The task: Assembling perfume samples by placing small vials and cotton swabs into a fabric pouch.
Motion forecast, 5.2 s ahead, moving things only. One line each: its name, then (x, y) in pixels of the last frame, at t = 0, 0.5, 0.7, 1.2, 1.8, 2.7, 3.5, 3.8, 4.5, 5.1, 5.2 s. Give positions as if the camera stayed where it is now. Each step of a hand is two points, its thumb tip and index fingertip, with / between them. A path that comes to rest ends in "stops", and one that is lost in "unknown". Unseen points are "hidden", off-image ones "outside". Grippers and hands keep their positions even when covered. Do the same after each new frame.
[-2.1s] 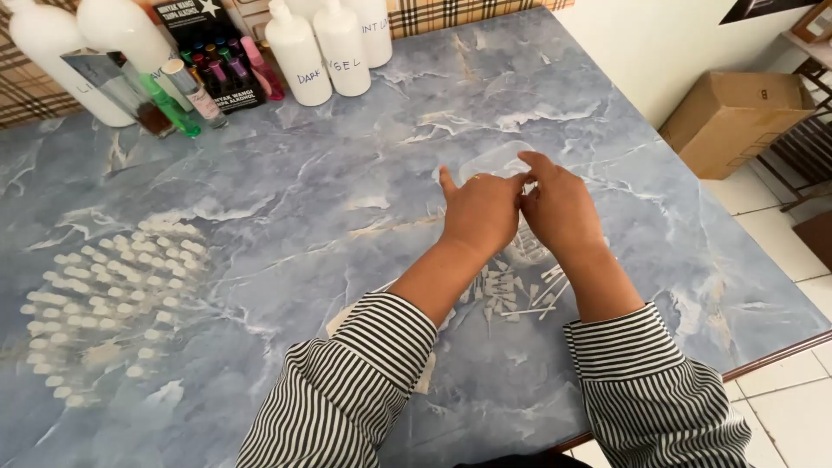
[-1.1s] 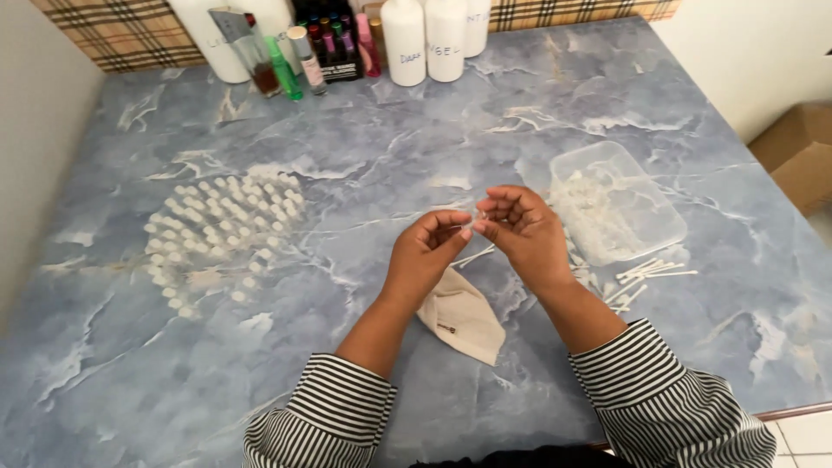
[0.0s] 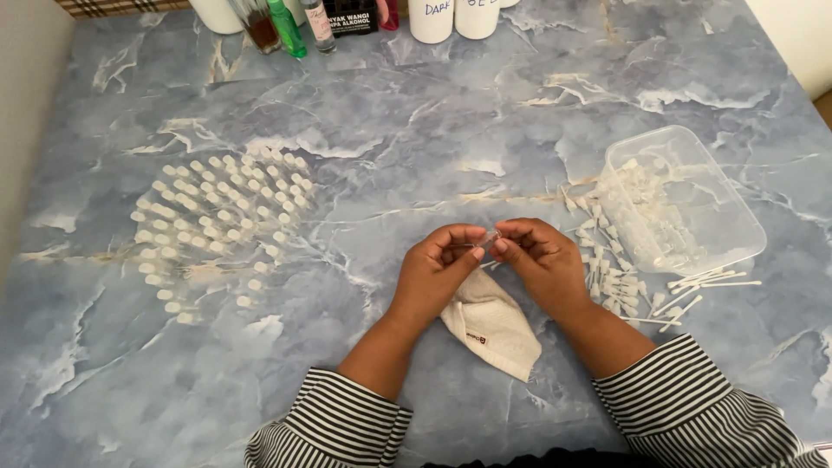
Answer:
right hand: (499, 244)/(499, 226) (495, 244)/(494, 226) (496, 245)/(498, 228) (488, 249)/(493, 227) (480, 261)/(483, 229) stops

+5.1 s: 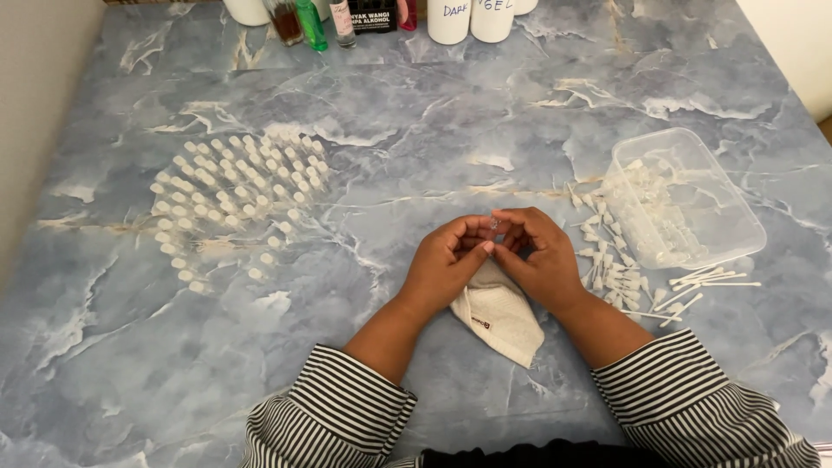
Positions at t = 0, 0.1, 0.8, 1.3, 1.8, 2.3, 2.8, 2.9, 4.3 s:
right hand: (490, 245)/(495, 213) (491, 247)/(496, 214) (494, 251)/(500, 218) (499, 247)/(506, 221) (506, 239)/(510, 230) (504, 238)/(510, 231) (504, 240)/(507, 229) (504, 238)/(507, 225) (503, 236)/(504, 213)

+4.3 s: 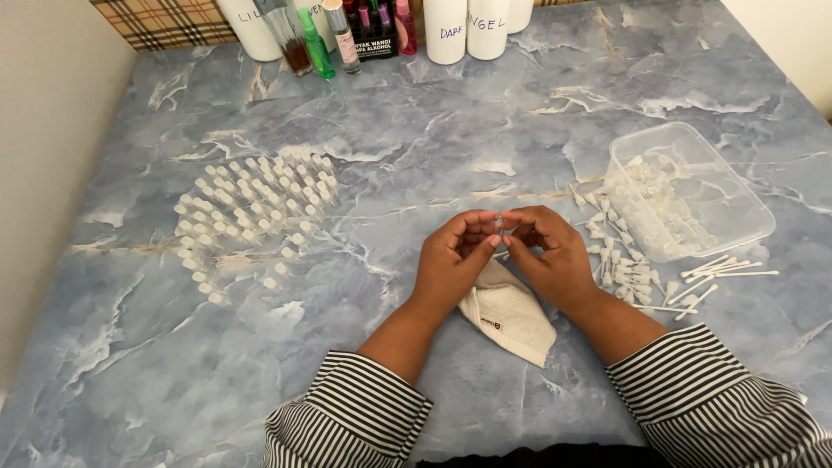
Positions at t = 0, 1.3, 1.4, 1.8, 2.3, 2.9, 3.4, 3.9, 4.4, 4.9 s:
small clear vial: (499, 226) (478, 227) (478, 229) (477, 227) (453, 218) (456, 221) (498, 237) (489, 228) stops
cream fabric cloth: (508, 313) (508, 313) (508, 313) (508, 313) (503, 316) (513, 270) (518, 261) (511, 265) stops
left hand: (501, 238)/(497, 214) (487, 231)/(476, 205) (488, 233)/(477, 207) (485, 231)/(473, 205) (468, 218)/(456, 197) (469, 219)/(462, 200) (505, 250)/(501, 226) (497, 241)/(489, 207) (492, 235)/(486, 213) (494, 236)/(491, 219)
right hand: (507, 237)/(507, 214) (504, 239)/(504, 214) (505, 239)/(504, 213) (503, 241)/(503, 213) (474, 293)/(482, 270) (512, 247)/(519, 247) (522, 234)/(520, 232) (505, 246)/(503, 224) stops

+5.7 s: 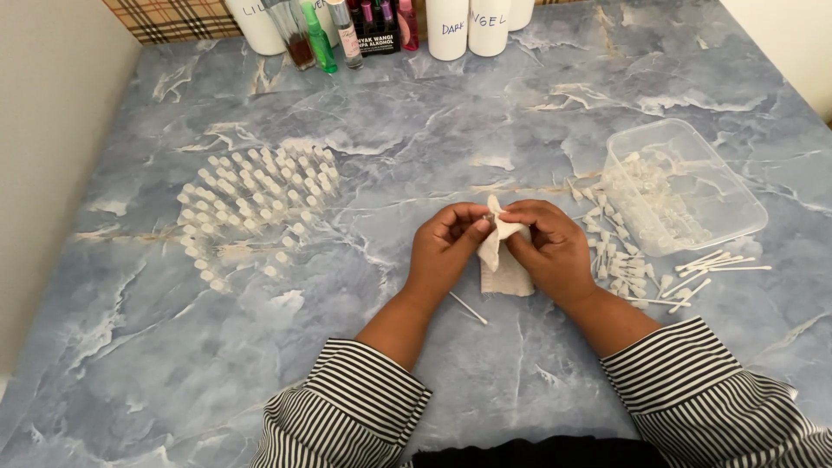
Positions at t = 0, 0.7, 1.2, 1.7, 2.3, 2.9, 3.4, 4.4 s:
small clear vial: (487, 218) (485, 218) (488, 221) (489, 222) (475, 217) (465, 212) stops
cream fabric cloth: (503, 251) (499, 249) (501, 251) (501, 249) (510, 253) (492, 251) (486, 265) (486, 265)
white cotton swab: (468, 308) (468, 308) (468, 308) (468, 308) (468, 308) (468, 308) (468, 308) (468, 283)
left hand: (487, 222)/(486, 208) (484, 222)/(485, 208) (491, 226)/(489, 210) (490, 223)/(492, 212) (471, 213)/(483, 204) (468, 213)/(477, 195) stops
right hand: (504, 230)/(505, 216) (504, 232)/(505, 219) (503, 235)/(507, 219) (509, 230)/(511, 218) (516, 226)/(509, 222) (482, 264)/(481, 245) (466, 301)/(476, 282) (479, 284)/(482, 276)

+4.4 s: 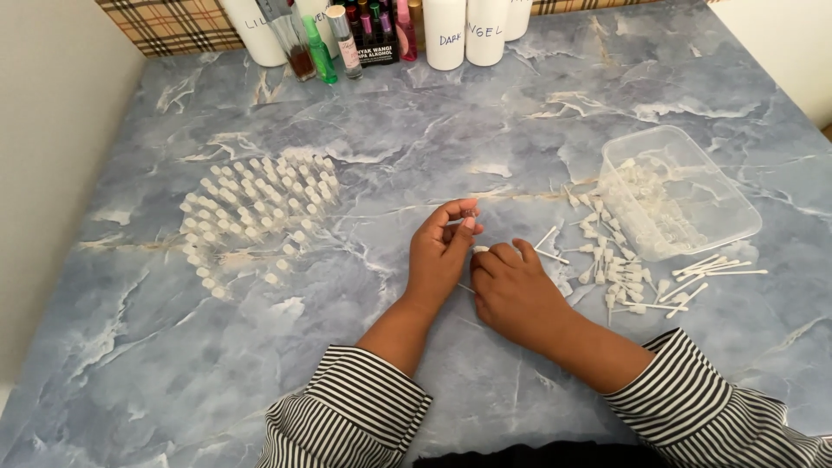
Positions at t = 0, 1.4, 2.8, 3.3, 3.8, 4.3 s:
small clear vial: (462, 220) (447, 213) (478, 235) stops
white cotton swab: (467, 289) (476, 247) (492, 232) stops
left hand: (469, 220)/(474, 203) (446, 210)/(446, 192) (495, 240)/(486, 211) (495, 240)/(487, 217) stops
right hand: (478, 290)/(481, 282) (484, 258)/(481, 244) (514, 230)/(510, 231) (510, 230)/(515, 234) stops

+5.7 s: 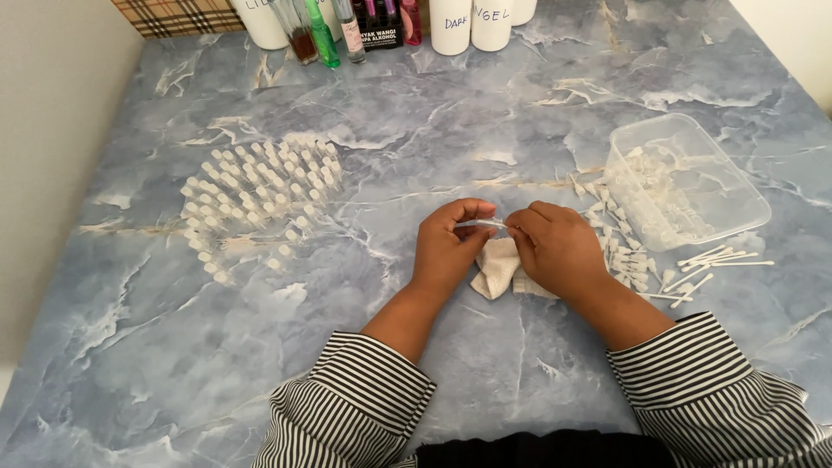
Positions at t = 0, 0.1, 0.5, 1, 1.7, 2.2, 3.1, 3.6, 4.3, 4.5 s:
small clear vial: (478, 222) (479, 222) (478, 222) (472, 219) (463, 206) (470, 207) (496, 223) hidden hidden hidden
cream fabric cloth: (503, 269) (503, 269) (503, 269) (503, 269) (498, 266) (515, 247) (517, 242) (505, 241) stops
left hand: (497, 230)/(492, 209) (497, 230)/(492, 208) (495, 230)/(491, 208) (492, 222)/(485, 201) (476, 207)/(469, 185) (484, 213)/(475, 182) (502, 232)/(499, 213) (500, 224)/(489, 204) stops
right hand: (511, 227)/(513, 225) (512, 225)/(514, 223) (510, 228)/(511, 224) (521, 221)/(523, 223) (482, 278)/(491, 248) (512, 222)/(516, 221) (517, 213)/(513, 214) (504, 227)/(504, 208) (505, 223)/(503, 209) (507, 221)/(508, 207)

